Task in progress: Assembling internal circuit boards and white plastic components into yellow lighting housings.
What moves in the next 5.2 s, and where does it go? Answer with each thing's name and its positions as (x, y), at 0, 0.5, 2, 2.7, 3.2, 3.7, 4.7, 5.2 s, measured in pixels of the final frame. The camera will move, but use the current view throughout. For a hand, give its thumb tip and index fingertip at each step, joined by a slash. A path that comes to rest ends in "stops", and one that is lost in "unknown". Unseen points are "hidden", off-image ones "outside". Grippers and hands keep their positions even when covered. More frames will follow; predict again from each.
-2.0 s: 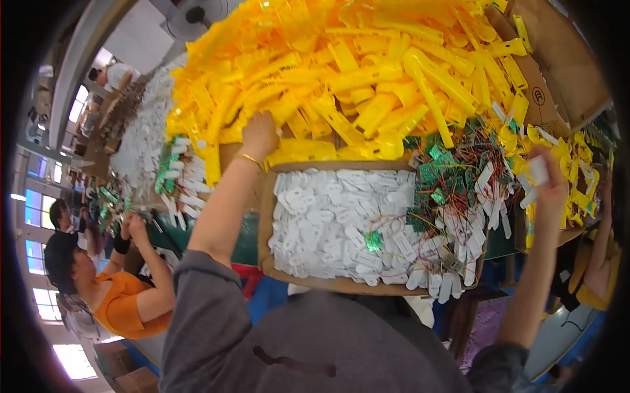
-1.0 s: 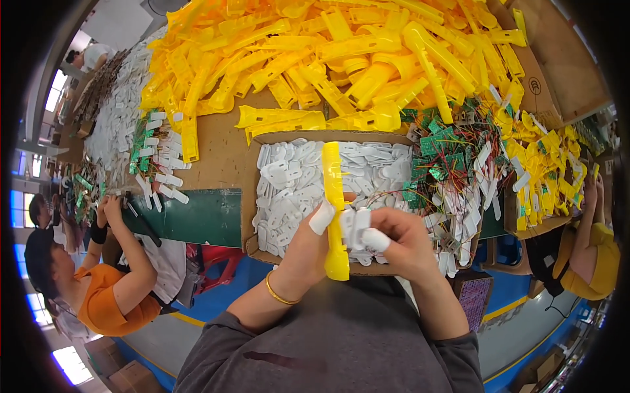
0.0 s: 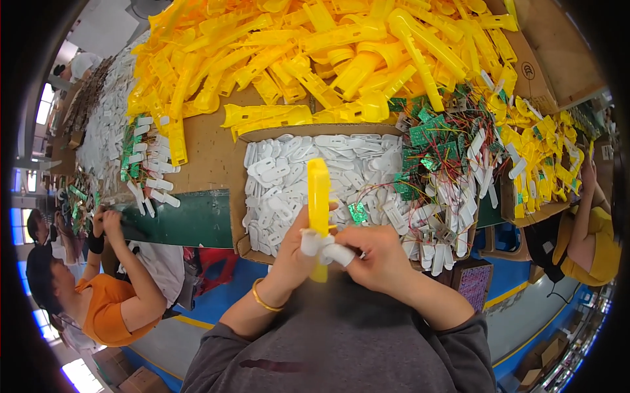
yellow plastic housing: (318, 216) (265, 221) (328, 196) (347, 183) (360, 186) (552, 118) hidden hidden
yellow plastic housing: (273, 118) (273, 118) (273, 118) (273, 118) (273, 118) (273, 118) (222, 211) (243, 161)
white plastic cover: (324, 248) (284, 245) hidden (326, 205) (333, 215) hidden hidden hidden
green wired circuit board: (358, 212) (353, 199) (329, 232) (336, 217) (477, 153) (545, 117) hidden hidden
left hand: (330, 235)/(334, 205) (313, 249)/(292, 215) (308, 208)/(336, 194) (335, 225)/(333, 182) (336, 230)/(336, 192) (244, 136)/(252, 111) (235, 213)/(243, 200) (246, 185)/(239, 170)
right hand: (337, 252)/(335, 250) (380, 201)/(358, 195) (345, 241)/(333, 223) (360, 232)/(361, 201) (342, 226)/(337, 206) (546, 139)/(549, 121) (367, 198)/(345, 187) (386, 202)/(376, 190)

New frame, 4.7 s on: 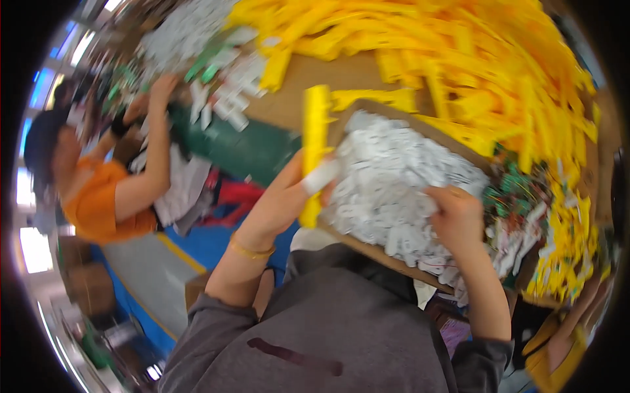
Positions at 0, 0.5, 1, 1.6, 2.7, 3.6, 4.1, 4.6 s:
yellow plastic housing: (315, 152) (350, 118) (351, 123) (398, 164) (398, 164) (398, 164) (392, 189) (390, 225)
white plastic cover: hidden (449, 218) (439, 224) (447, 263) hidden (446, 260) (406, 251) (386, 261)
left hand: (332, 162)/(337, 154) (348, 141)/(339, 124) (352, 150)/(346, 134) (286, 195)/(289, 184) (279, 220)/(279, 220) (337, 233)/(355, 217) (390, 189)/(397, 200) (396, 253)/(406, 235)
right hand: (442, 211)/(431, 192) (460, 222)/(453, 208) (439, 227)/(444, 215) (440, 248)/(442, 244) (415, 252)/(420, 248) (450, 259)/(451, 255) (421, 247)/(419, 241) (400, 266)/(399, 261)

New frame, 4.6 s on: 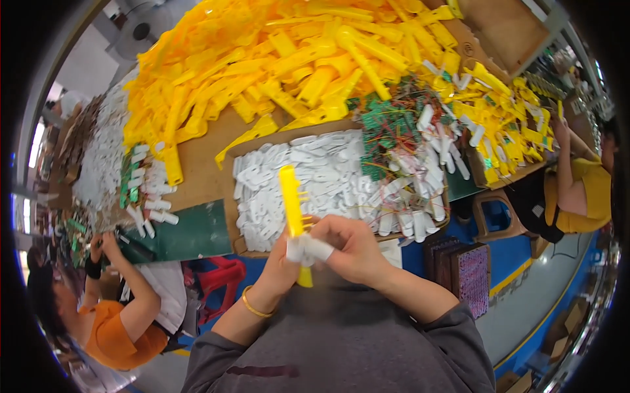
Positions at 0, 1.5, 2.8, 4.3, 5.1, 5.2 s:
yellow plastic housing: (295, 222) (255, 184) (327, 173) hidden hidden hidden
yellow plastic housing: (248, 138) (248, 138) (248, 138) (257, 179) (303, 201) (303, 201)
white plastic cover: (305, 249) (251, 197) (307, 194) hidden hidden hidden
left hand: (309, 238)/(315, 221) (257, 187)/(277, 178) (315, 209)/(313, 176) (268, 184)/(267, 163) (289, 198)/(318, 197) (287, 196)/(318, 196)
right hand: (311, 245)/(311, 242) (307, 216)/(306, 192) (316, 202)/(311, 193) (318, 221)/(310, 210) (319, 216)/(321, 222) (321, 214)/(322, 221)

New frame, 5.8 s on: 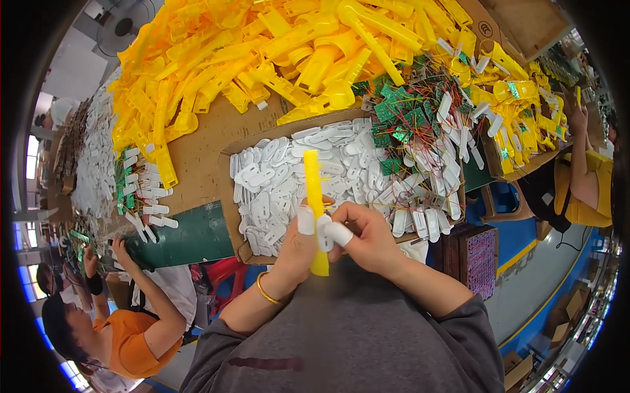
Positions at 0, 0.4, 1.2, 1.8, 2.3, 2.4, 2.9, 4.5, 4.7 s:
yellow plastic housing: (316, 211) (285, 206) (246, 210) (254, 195) (294, 186) (299, 187) (296, 173) (504, 74) hidden
white plastic cover: (324, 233) (291, 222) (273, 233) (263, 211) hidden hidden hidden hidden hidden
green wired circuit board: hidden hidden (309, 209) (314, 222) (298, 219) (303, 219) (305, 212) (514, 71) hidden
left hand: (307, 207)/(330, 202) (322, 234)/(308, 204) (302, 229)/(276, 196) (279, 205)/(285, 183) (270, 200)/(303, 190) (278, 203)/(307, 192) (295, 217)/(294, 174) (204, 196)/(201, 174) (162, 165)/(163, 147)
right hand: (328, 225)/(328, 229) (415, 214)/(411, 191) (316, 216)/(305, 200) (328, 225)/(312, 203) (319, 228)/(303, 212) (324, 228)/(305, 212) (327, 212)/(332, 152) (518, 84)/(510, 78) (512, 87)/(508, 77)

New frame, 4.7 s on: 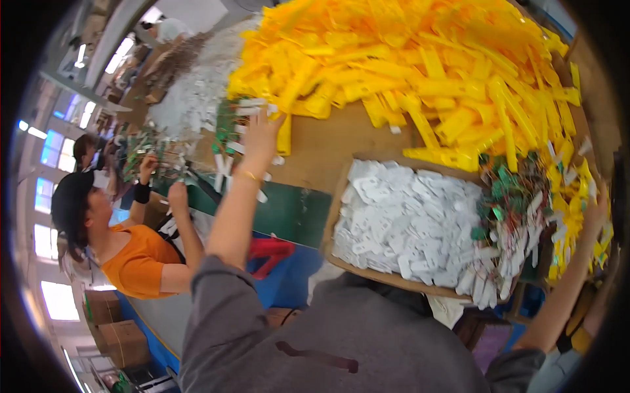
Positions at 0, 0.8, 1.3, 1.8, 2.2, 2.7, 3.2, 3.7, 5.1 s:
yellow plastic housing: (294, 88) (357, 211) (383, 234) (407, 249) (371, 220) (356, 218) (359, 213) (385, 211) (402, 212)
white plastic cover: hidden (420, 231) (394, 252) (401, 268) (374, 240) (363, 245) (366, 227) hidden hidden
green wired circuit board: hidden hidden hidden hidden (471, 230) (399, 245) (403, 233) (391, 237) (395, 244)
left hand: (280, 129)/(289, 115) (347, 184)/(374, 187) (381, 212)/(401, 214) (413, 281)/(415, 231) (395, 249)/(387, 211) (386, 246)/(375, 210) (388, 234)/(376, 206) (363, 210)/(395, 209) (381, 218)/(404, 224)
right hand: (587, 210)/(588, 199) (428, 239)/(422, 230) (399, 249)/(396, 245) (424, 267)/(423, 258) (485, 239)/(480, 231) (409, 247)/(401, 233) (407, 245)/(407, 224) (396, 251)/(404, 232) (400, 256)/(407, 241)

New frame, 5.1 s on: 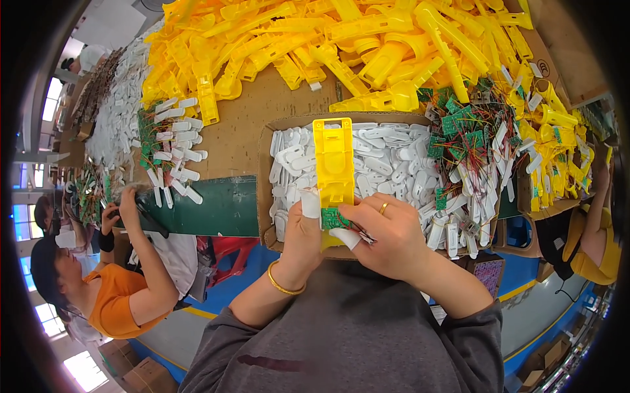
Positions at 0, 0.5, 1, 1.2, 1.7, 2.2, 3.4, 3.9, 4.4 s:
yellow plastic housing: (335, 179) (349, 181) (354, 182) (353, 179) (361, 182) (363, 182) hidden hidden hidden
green wired circuit board: (335, 218) (343, 217) (343, 219) (343, 214) (351, 227) (344, 212) hidden hidden hidden
bunch of yellow housings: hidden hidden hidden hidden hidden hidden (308, 24) (311, 59) (270, 78)
left hand: (310, 193)/(342, 191) (325, 199)/(342, 178) (338, 220)/(339, 179) (337, 221)/(337, 174) (343, 232)/(348, 182) (340, 219)/(342, 190) (204, 41)/(175, 41) (282, 46)/(262, 36) (225, 149)/(214, 138)
right hand: (345, 229)/(347, 212) (349, 230)/(354, 213) (356, 231)/(358, 216) (357, 235)/(359, 210) (361, 235)/(349, 205) (351, 213)/(346, 194) (461, 60)/(482, 32) (351, 53)/(376, 18) (392, 119)/(387, 93)

